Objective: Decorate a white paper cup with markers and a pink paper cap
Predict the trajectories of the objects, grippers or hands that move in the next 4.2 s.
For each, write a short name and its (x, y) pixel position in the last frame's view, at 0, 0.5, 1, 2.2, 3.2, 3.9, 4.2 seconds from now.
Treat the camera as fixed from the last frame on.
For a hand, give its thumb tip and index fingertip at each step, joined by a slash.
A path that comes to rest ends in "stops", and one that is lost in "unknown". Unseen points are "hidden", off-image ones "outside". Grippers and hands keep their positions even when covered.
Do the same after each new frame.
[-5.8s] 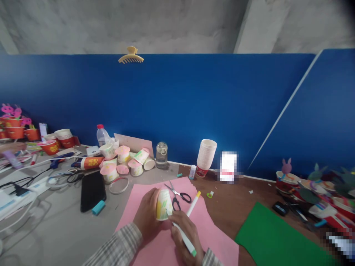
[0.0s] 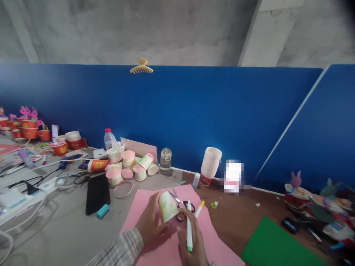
white paper cup with yellow and green drawings: (168, 206) (163, 199) (166, 203) (148, 180) stops
white marker with green end: (189, 228) (186, 230) (186, 227) (173, 237) (175, 233) (175, 234) (179, 231)
pink paper circle: hidden hidden hidden (159, 198) (148, 197) (145, 203) (145, 204)
left hand: (171, 222)/(163, 192) (160, 211)/(159, 192) (164, 215)/(163, 197) (161, 199)/(165, 191) (145, 193)/(149, 189) (151, 200)/(150, 195) (150, 200)/(150, 196)
right hand: (180, 227)/(182, 210) (177, 229)/(181, 211) (177, 228)/(180, 210) (167, 242)/(163, 223) (170, 236)/(168, 216) (172, 236)/(169, 218) (174, 232)/(171, 215)

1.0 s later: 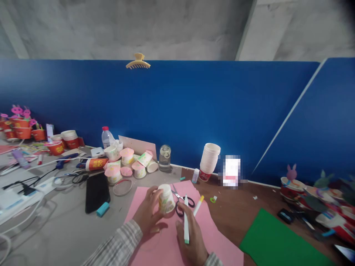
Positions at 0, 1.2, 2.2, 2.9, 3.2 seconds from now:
white paper cup with yellow and green drawings: (166, 199) (147, 177) stops
white marker with green end: (186, 221) (173, 231) (176, 227) (176, 228) (179, 225)
pink paper circle: hidden (159, 194) (148, 194) (145, 200) (145, 200)
left hand: (164, 210)/(162, 193) (161, 196)/(165, 188) (145, 190)/(149, 186) (151, 197)/(150, 192) (150, 197)/(150, 193)
right hand: (178, 222)/(180, 205) (168, 236)/(163, 218) (171, 230)/(168, 212) (173, 230)/(169, 213) (175, 226)/(172, 211)

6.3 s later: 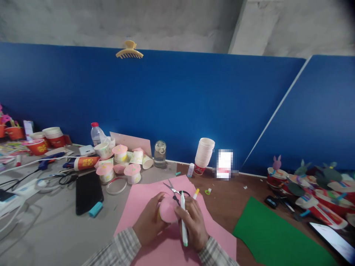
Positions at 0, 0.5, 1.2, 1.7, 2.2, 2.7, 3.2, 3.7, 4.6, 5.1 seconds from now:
white marker with green end: (184, 219) (182, 215) (181, 221) (180, 220) (182, 206) (181, 203) (181, 207) (180, 208) (180, 229) (178, 241)
pale yellow marker cap: (152, 228) (152, 228) (152, 228) (152, 228) (152, 228) (152, 228) (152, 228) (153, 229) (150, 208) (157, 216)
pink paper circle: (169, 209) (167, 205) (163, 203) (164, 203) (145, 188) (149, 194) (149, 194) (149, 194) hidden hidden
right hand: (179, 213)/(173, 209) (180, 210)/(172, 203) (174, 220)/(171, 208) (173, 219)/(169, 207) (179, 208)/(175, 195) (182, 208)/(177, 192) (181, 210)/(175, 195) (180, 210)/(175, 197) (174, 227)/(172, 224) (171, 240)/(161, 239)

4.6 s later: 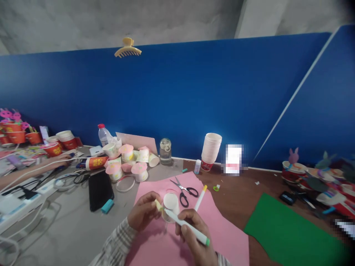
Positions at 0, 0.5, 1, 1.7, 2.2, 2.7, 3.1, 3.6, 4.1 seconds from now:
white paper cup with yellow and green drawings: (171, 205) (171, 205) (171, 205) (171, 206) (172, 208) (172, 211) (174, 221) (176, 226) (175, 226)
white marker with green end: (187, 227) (187, 239) (184, 238) (182, 186) (164, 179) stops
pale yellow marker cap: (158, 205) (164, 213) (163, 214) (181, 173) (161, 172) stops
blue and white glue stick: (197, 167) (197, 167) (197, 167) (197, 167) (198, 165) (197, 163) (200, 173) (206, 195) (199, 201)
left hand: (157, 203)/(159, 202) (163, 212)/(166, 212) (161, 214)/(165, 214) (173, 219)/(166, 188) (172, 219)/(171, 193) (173, 220)/(172, 196) (171, 220)/(174, 199) (173, 225)/(175, 201) (171, 225)/(176, 204)
right hand: (182, 225)/(180, 221) (179, 238)/(170, 236) (178, 239)/(165, 239) (181, 197)/(176, 180) (194, 166)/(195, 163) (194, 162)/(196, 159) unknown

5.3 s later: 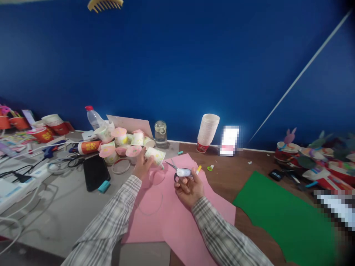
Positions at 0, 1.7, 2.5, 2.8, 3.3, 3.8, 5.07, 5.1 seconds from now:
white paper cup with yellow and green drawings: (155, 156) (145, 159) stops
pink paper circle: (157, 176) (161, 181) (160, 184) (157, 188) (158, 187) (160, 184) stops
blue and white glue stick: (184, 173) hidden (168, 185) (164, 191) (163, 190) (167, 185) (170, 183) (170, 183)
left hand: (153, 156)/(148, 147) (151, 167)/(165, 172) (149, 169)/(166, 173) (148, 169)/(165, 175) (151, 173)/(163, 175) (160, 182)/(162, 171) (165, 190)/(165, 173) (165, 190)/(165, 173)

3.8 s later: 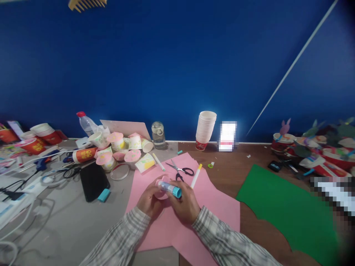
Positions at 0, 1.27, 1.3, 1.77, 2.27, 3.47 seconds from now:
left hand: (162, 185)/(164, 174) (168, 193)/(167, 175) (168, 193)/(167, 175) (168, 192)/(168, 177) (169, 189)/(166, 175) (166, 191)/(166, 178)

